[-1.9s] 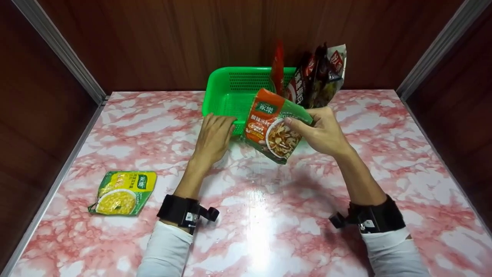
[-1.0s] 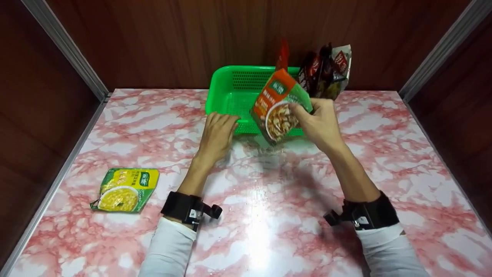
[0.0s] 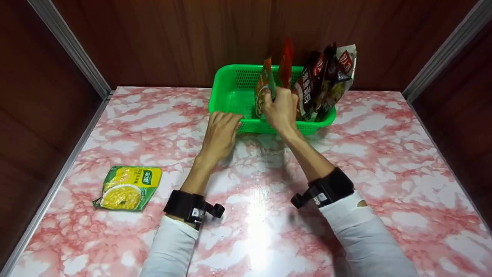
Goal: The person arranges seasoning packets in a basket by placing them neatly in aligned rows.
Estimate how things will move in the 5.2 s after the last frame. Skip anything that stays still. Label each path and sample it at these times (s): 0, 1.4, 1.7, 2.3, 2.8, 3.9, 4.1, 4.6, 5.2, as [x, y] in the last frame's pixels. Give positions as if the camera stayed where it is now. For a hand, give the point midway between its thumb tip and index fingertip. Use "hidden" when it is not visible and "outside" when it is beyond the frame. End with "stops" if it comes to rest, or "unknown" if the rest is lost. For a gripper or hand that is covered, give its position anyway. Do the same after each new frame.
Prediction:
orange and green soup packet: [266, 91] [273, 95] [275, 95] [277, 96] [277, 98] stops
left hand: [246, 118] [247, 117] [247, 117] [246, 118] [246, 118] [247, 118] [247, 118] [246, 120] [207, 127]
right hand: [271, 95] [276, 106] [274, 107] [277, 108] [280, 104] [291, 120] stops

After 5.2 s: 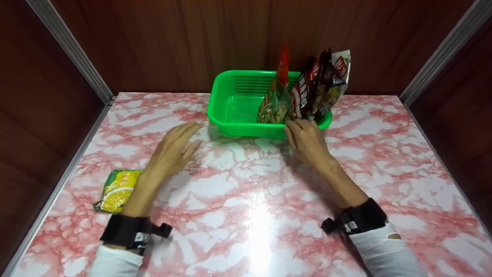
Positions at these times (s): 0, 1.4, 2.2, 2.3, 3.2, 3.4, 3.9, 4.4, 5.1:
yellow and green soup packet: [123, 191] [131, 192] [135, 195] [137, 194] [189, 158] [208, 150] [249, 132] [263, 133] [263, 133]
left hand: [205, 131] [151, 166] [150, 172] [151, 171] [188, 138] [206, 131] [242, 111] [255, 114] [254, 115]

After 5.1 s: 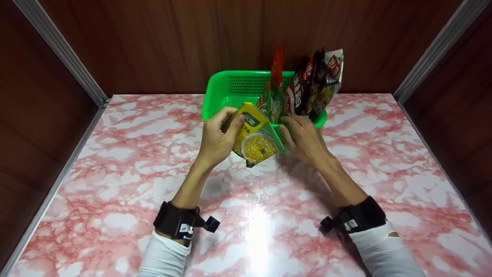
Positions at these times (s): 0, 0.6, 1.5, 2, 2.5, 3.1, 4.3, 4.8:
yellow and green soup packet: [255, 135] [257, 134] [263, 136] [264, 136] [264, 137] [267, 133] [275, 121] [275, 112]
left hand: [248, 115] [248, 113] [254, 116] [255, 116] [255, 117] [244, 115] [236, 122] [236, 121]
right hand: [284, 121] [288, 114] [276, 135] [277, 136] [275, 135] [287, 132] [294, 121] [298, 114]

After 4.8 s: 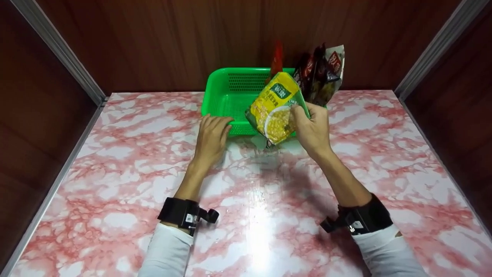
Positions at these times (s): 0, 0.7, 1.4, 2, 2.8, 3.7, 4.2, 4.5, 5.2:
yellow and green soup packet: [276, 109] [268, 80] [243, 92] [239, 98] [245, 101] [256, 100] [257, 100] [260, 102] [261, 102]
right hand: [299, 111] [284, 86] [249, 95] [245, 102] [255, 106] [264, 106] [265, 106] stops

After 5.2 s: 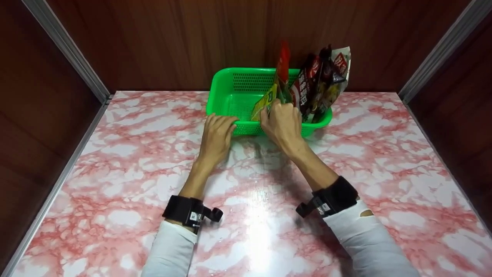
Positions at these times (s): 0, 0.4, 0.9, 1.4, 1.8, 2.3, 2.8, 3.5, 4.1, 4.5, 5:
left hand: [241, 119] [241, 119] [241, 119] [241, 120] [241, 120] [241, 120] [241, 120] [241, 120] [244, 120] [255, 120] [265, 120]
right hand: [273, 107] [274, 108] [275, 107] [276, 110] [277, 110] [278, 110] [280, 114] [276, 101] [274, 102] [276, 99] [271, 96]

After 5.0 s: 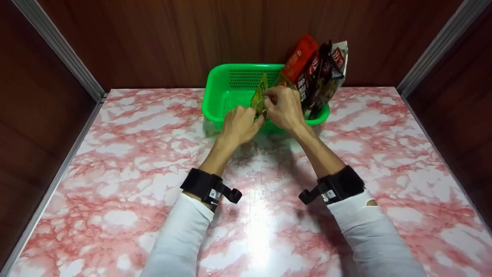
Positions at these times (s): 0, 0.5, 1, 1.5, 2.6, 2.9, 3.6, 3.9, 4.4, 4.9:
orange and green soup packet: [280, 83] [280, 83] [272, 100] [270, 99] [246, 98] [242, 99] [242, 99] [242, 99] [241, 97] [237, 95]
yellow and green soup packet: [260, 99] [256, 97] [257, 97] [257, 96] [247, 98] stops
tall red-topped seasoning packet: [293, 69] [293, 69] [293, 69] [293, 69] [293, 69] [293, 69] [293, 69] [293, 69] [283, 77] [276, 79]
left hand: [261, 118] [258, 117] [258, 117] [257, 117] [251, 114] stops
right hand: [267, 93] [289, 88] [296, 106] [294, 110] [263, 101] [264, 101] [266, 95] [278, 88] [292, 72] [290, 57]

